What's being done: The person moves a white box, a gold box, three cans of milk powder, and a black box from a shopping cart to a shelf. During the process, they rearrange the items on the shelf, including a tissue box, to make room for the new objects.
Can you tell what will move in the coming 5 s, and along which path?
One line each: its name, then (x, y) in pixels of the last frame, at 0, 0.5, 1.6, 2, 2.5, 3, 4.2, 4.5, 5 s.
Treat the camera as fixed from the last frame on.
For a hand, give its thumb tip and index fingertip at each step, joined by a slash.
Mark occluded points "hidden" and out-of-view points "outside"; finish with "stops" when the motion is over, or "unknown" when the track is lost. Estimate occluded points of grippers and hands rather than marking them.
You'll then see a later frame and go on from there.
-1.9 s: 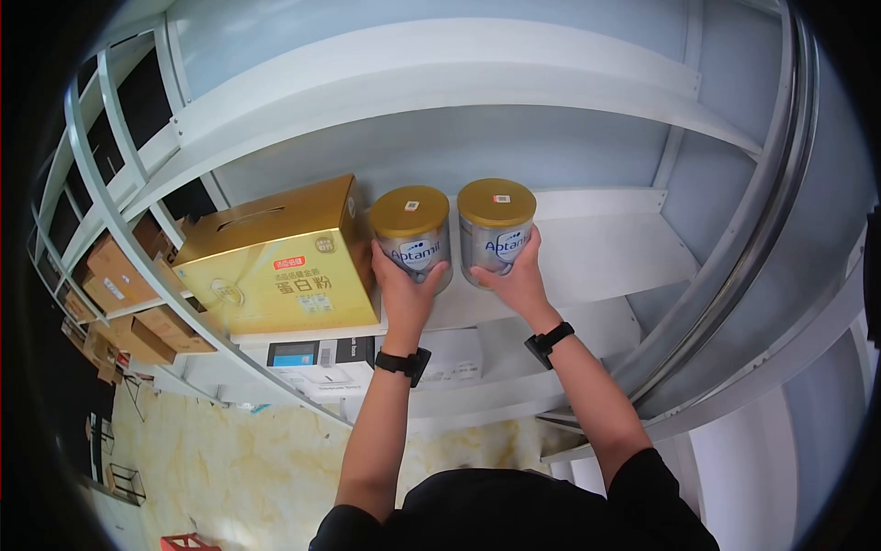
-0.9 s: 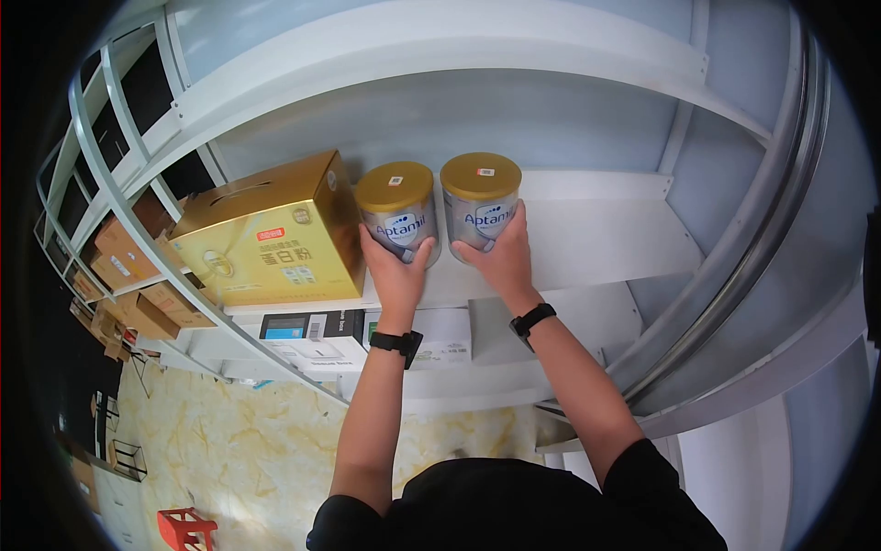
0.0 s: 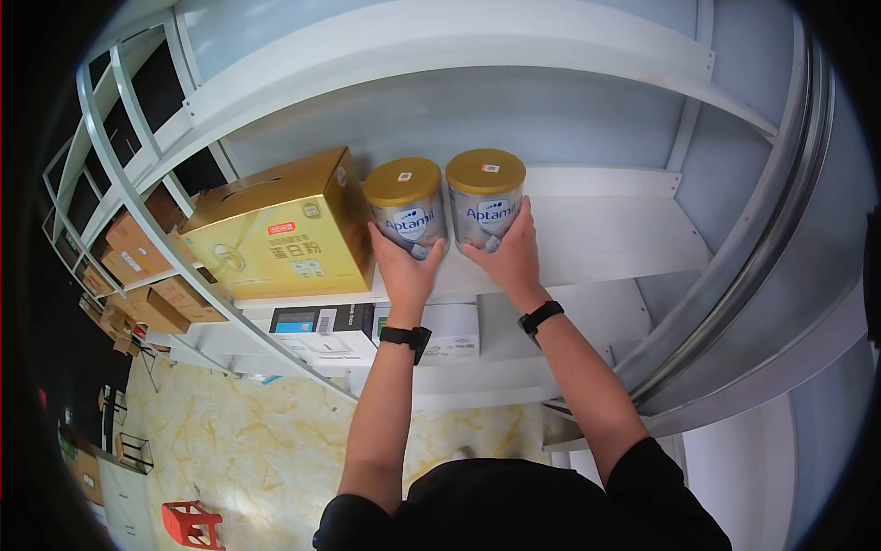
left hand: (441, 244)/(373, 223) (451, 384)/(422, 351) outside outside outside outside outside outside unknown
right hand: (470, 246)/(528, 199) (485, 321)/(502, 290) (397, 475)/(400, 467) (364, 471)/(367, 464) (247, 444)/(248, 441) (202, 455)/(205, 453) (146, 516)/(147, 515) (153, 545)/(154, 543) unknown

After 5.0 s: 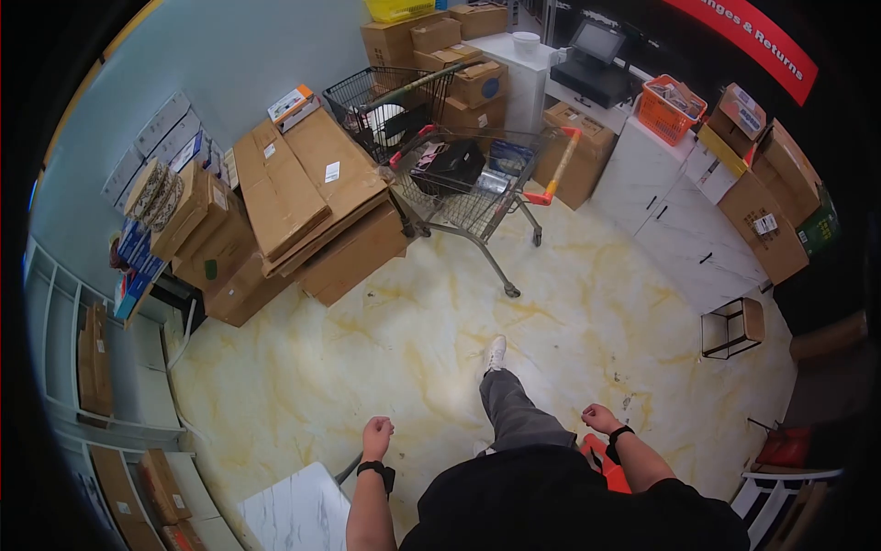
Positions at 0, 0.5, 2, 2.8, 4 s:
silver Aptamil milk powder can with gold lid and white sticker: (493, 182) (493, 182) (493, 180) (494, 175) (493, 144)
left hand: (388, 422)/(389, 422) (395, 281)/(394, 282) (490, 190)/(470, 185) (487, 176)/(477, 174) (485, 132)/(486, 131)
right hand: (581, 416)/(584, 414) (566, 255)/(565, 255) (498, 182)/(508, 187) (498, 176)/(516, 184) (498, 147)/(506, 162)

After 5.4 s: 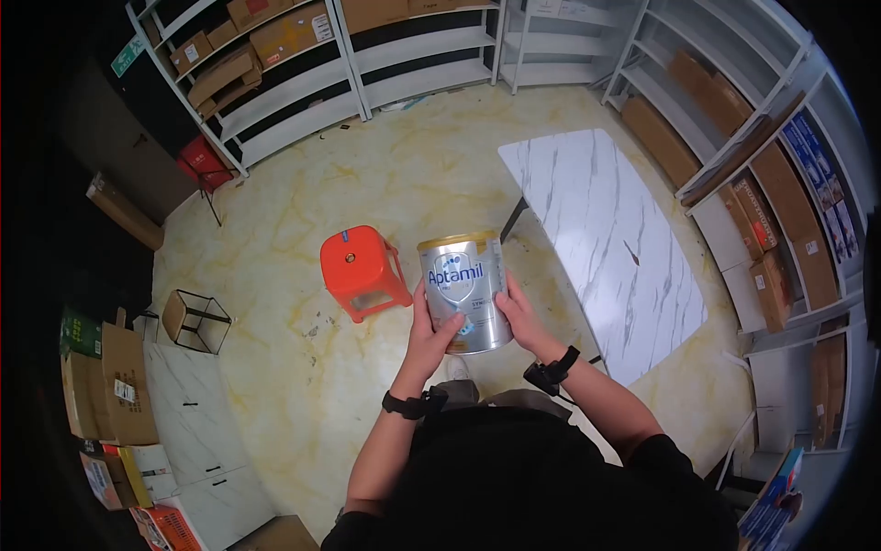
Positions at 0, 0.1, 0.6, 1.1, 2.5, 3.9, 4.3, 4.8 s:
silver Aptamil milk powder can with gold lid and white sticker: (464, 292) (460, 258) (458, 141) (445, 69) (582, 24) outside outside outside
left hand: (459, 313)/(426, 276) (458, 277)/(426, 240) (445, 128)/(436, 125) (435, 58)/(430, 60) (581, 14)/(578, 17) outside outside outside
right hand: (491, 295)/(492, 264) (492, 258)/(494, 227) (471, 127)/(479, 118) (456, 55)/(461, 53) (589, 22)/(595, 25) outside outside outside

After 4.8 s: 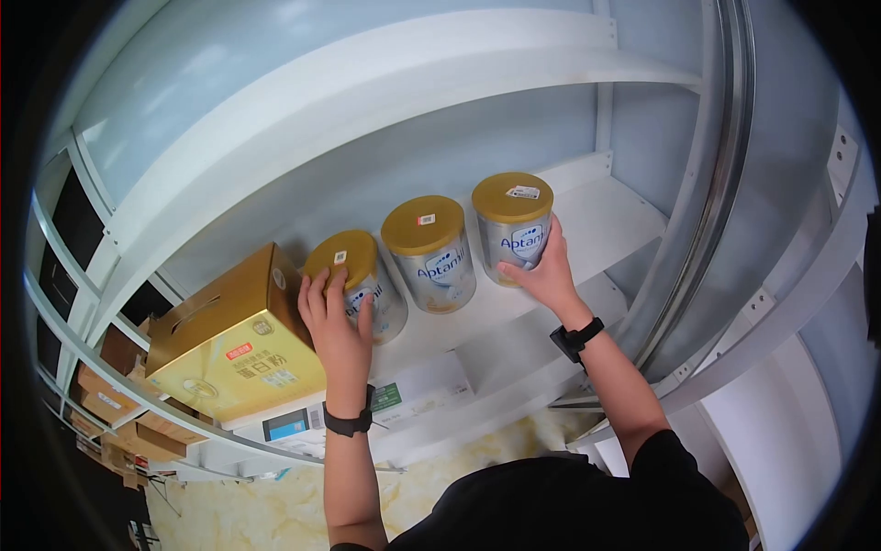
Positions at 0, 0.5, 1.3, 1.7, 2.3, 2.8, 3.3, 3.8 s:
left hand: (364, 300)/(344, 273) (367, 298)/(347, 272) (372, 296)/(345, 268) (430, 394)/(423, 383) (441, 525)/(436, 524) outside outside outside
right hand: (505, 265)/(544, 210) (502, 257)/(537, 204) (501, 261)/(542, 209) (516, 263)/(556, 221) (520, 394)/(520, 391) (488, 495)/(490, 494) outside outside

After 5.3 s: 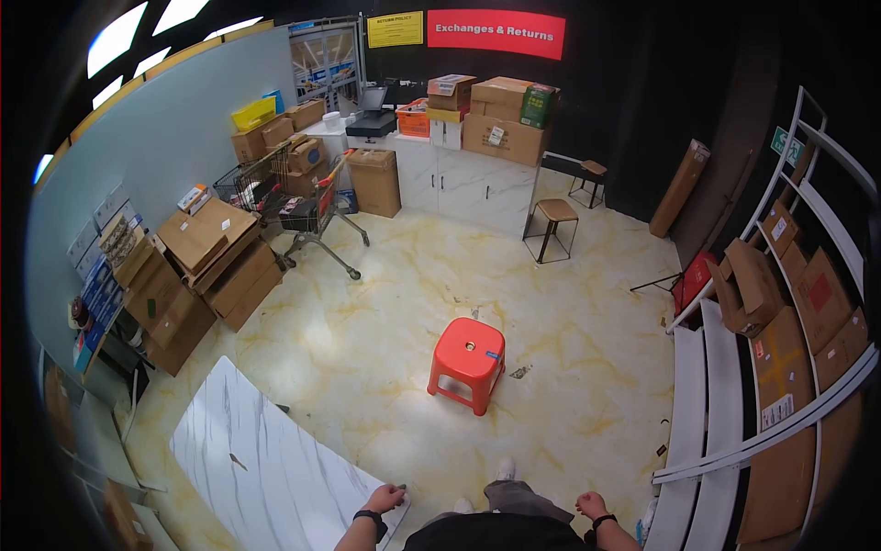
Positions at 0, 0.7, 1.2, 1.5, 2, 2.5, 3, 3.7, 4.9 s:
black box with pink picture: (301, 214) (301, 214) (301, 214) (301, 214) (301, 214) (301, 214) (302, 214) (293, 179) (277, 241)
left hand: (404, 495)/(402, 501) (380, 433)/(378, 439) (308, 382)/(311, 389) (271, 310)/(273, 316) (266, 274)/(266, 281) (273, 188)/(273, 191) (288, 200)/(284, 201) (278, 168)/(280, 165) (265, 188)/(272, 182)
right hand: (577, 498)/(577, 502) (498, 338)/(501, 341) (407, 292)/(411, 295) (375, 271)/(378, 274) (338, 225)/(340, 227) (297, 174)/(298, 176) (308, 204)/(318, 206) (298, 167)/(306, 168) (237, 258)/(242, 271)

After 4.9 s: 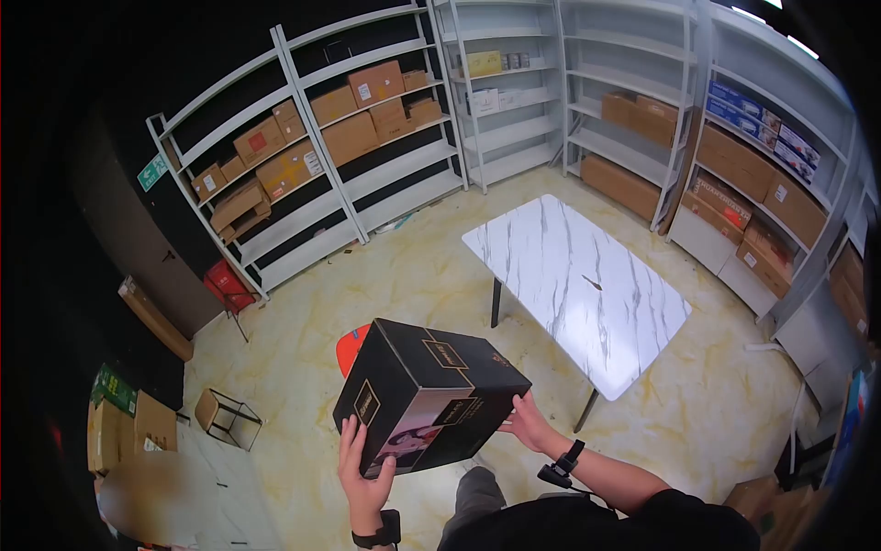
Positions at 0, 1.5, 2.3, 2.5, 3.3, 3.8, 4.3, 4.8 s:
black box with pink picture: (429, 397) (407, 157) (478, 137) (499, 127) (536, 103) (542, 93) (537, 90) (532, 90)
left hand: (390, 457)/(364, 426) (368, 141)/(367, 143) (450, 118)/(454, 114) (474, 106)/(478, 105) (516, 85)/(516, 84) (532, 77)/(529, 76) (531, 78)/(528, 76) (524, 77)/(521, 76)
right hand: (511, 398)/(508, 383) (444, 158)/(431, 162) (500, 139)/(490, 142) (521, 129)/(512, 133) (550, 102)/(548, 109) (554, 95)/(551, 101) (549, 90)/(552, 98) (540, 89)/(548, 89)

